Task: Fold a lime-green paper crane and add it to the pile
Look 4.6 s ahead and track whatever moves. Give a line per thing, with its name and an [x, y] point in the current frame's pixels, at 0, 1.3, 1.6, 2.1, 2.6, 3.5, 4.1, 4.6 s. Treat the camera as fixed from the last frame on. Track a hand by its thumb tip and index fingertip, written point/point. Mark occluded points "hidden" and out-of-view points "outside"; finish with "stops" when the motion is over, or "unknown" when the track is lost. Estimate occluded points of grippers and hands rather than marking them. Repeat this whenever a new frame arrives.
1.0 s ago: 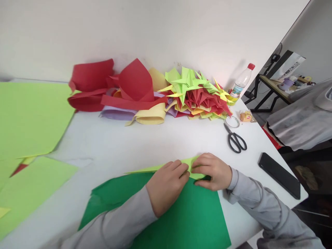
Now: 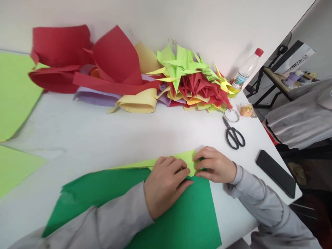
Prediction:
left hand: [191, 176]/[188, 176] [187, 169]/[186, 176] [188, 169]/[186, 175] [187, 171]/[196, 169] [184, 177]/[191, 174] [185, 181]/[189, 177] [184, 184]/[189, 180] [184, 185]/[185, 185]
right hand: [195, 175]/[197, 173] [193, 167]/[199, 166] [192, 166]/[201, 166] [198, 164]/[202, 163] [198, 167]/[200, 164] [198, 167]/[198, 162] [192, 172]/[199, 161] [195, 168]/[199, 160]

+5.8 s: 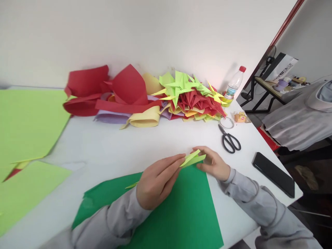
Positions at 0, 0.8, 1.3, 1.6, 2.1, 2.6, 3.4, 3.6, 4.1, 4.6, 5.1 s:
lime-green folded paper model: [188, 160] [177, 159] [174, 176] [174, 176] [173, 177] [173, 176] [169, 177] stops
left hand: [177, 169]/[189, 160] [167, 157]/[164, 151] [164, 185]/[161, 183] [166, 192]/[165, 196] [165, 181]/[164, 195] [167, 181]/[165, 190] [159, 183]/[156, 194] [159, 185]/[155, 195] [159, 186]/[150, 193] [159, 205]/[166, 209] [168, 220]/[177, 196]
right hand: [195, 167]/[193, 150] [196, 161]/[197, 167] [187, 171]/[180, 177] [174, 192]/[176, 185] [173, 188]/[175, 187] [172, 186]/[177, 185] [170, 187]/[176, 185] [170, 187]/[175, 187] [172, 187]/[176, 184] stops

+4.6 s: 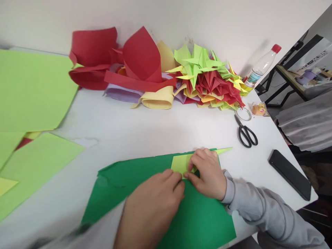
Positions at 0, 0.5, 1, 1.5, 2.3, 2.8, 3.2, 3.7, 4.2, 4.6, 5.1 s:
lime-green folded paper model: [184, 164] [183, 165] [190, 163] [192, 162] [207, 93] [207, 99] [194, 135] [176, 164] [159, 181] [186, 134] [176, 122]
left hand: [174, 191]/[180, 195] [182, 207]/[191, 184] [185, 203]/[193, 185] [186, 195]/[195, 181] [204, 121]/[207, 101] [167, 97]/[185, 90] [164, 81]/[156, 75] unknown
right hand: [185, 174]/[190, 171] [188, 174]/[190, 171] [209, 151]/[209, 150] [215, 158]/[207, 155] [198, 126]/[198, 122] [190, 124]/[184, 105] [194, 179]/[174, 151] [193, 179]/[159, 159] [197, 193]/[174, 178] [198, 157]/[172, 129] [178, 161]/[160, 134]

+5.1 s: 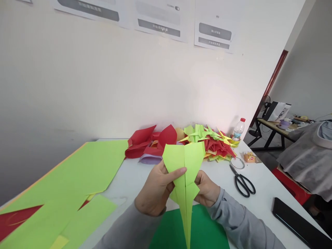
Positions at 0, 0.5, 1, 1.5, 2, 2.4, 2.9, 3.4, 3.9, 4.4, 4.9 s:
lime-green folded paper model: [185, 176] [186, 175] [195, 165] [193, 163] [195, 157] [201, 151] [204, 153] [202, 157] [202, 158] [204, 153] [204, 154]
left hand: [191, 171]/[185, 157] [188, 163]/[190, 159] [193, 169]/[189, 164] [198, 178]/[186, 177] [201, 184]/[195, 173] [209, 196]/[198, 194] [204, 186]/[204, 189] [203, 195]/[202, 204] [200, 196]/[202, 203] [203, 203]/[210, 205] [202, 185]/[203, 200]
right hand: [186, 197]/[177, 185] [188, 198]/[181, 184] [193, 177]/[187, 166] [191, 177]/[188, 169] [195, 177]/[191, 166] [203, 167]/[203, 159] [205, 166]/[204, 159] [203, 169]/[201, 160] [202, 169]/[201, 158] [203, 164]/[202, 154] [204, 166]/[203, 156]

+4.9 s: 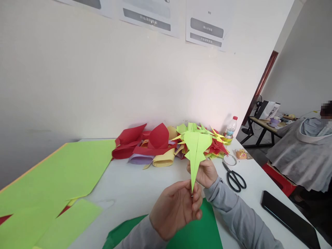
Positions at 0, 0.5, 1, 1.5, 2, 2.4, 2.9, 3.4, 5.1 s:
lime-green folded paper model: [197, 151] [194, 152] [187, 156] [181, 157] [182, 152] [146, 144] [144, 143] [193, 148] [215, 133]
left hand: [194, 181]/[195, 196] [199, 179]/[199, 194] [198, 180]/[198, 191] [198, 179]/[197, 190] [197, 178]/[194, 185] [181, 162]/[177, 170] [181, 163]/[179, 173] [187, 183]/[179, 194] [186, 174]/[185, 183]
right hand: [197, 163]/[196, 154] [196, 166]/[194, 158] [190, 173]/[186, 166] [188, 176]/[184, 174] [188, 163]/[187, 165] [178, 177]/[179, 170] [184, 171]/[179, 170] [195, 157]/[193, 159] [217, 131]/[219, 130]

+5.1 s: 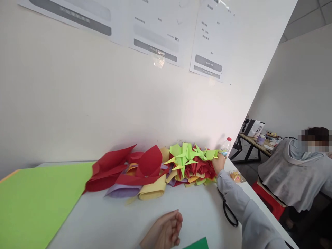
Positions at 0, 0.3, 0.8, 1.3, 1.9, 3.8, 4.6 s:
lime-green folded paper model: [210, 154] [212, 157] [213, 157] [232, 155] [177, 210] [208, 150] [206, 151]
left hand: [181, 209]/[179, 221] [181, 209]/[180, 221] [181, 211]/[180, 221] [181, 210]/[181, 222] [179, 216]/[181, 210] [175, 215]/[173, 216] [181, 218]/[169, 222]
right hand: [212, 153]/[214, 151] [217, 160]/[214, 163] [217, 162]/[215, 164] [237, 156]/[231, 154] [186, 198]/[188, 203] [215, 157]/[214, 158] [175, 233]/[186, 246]

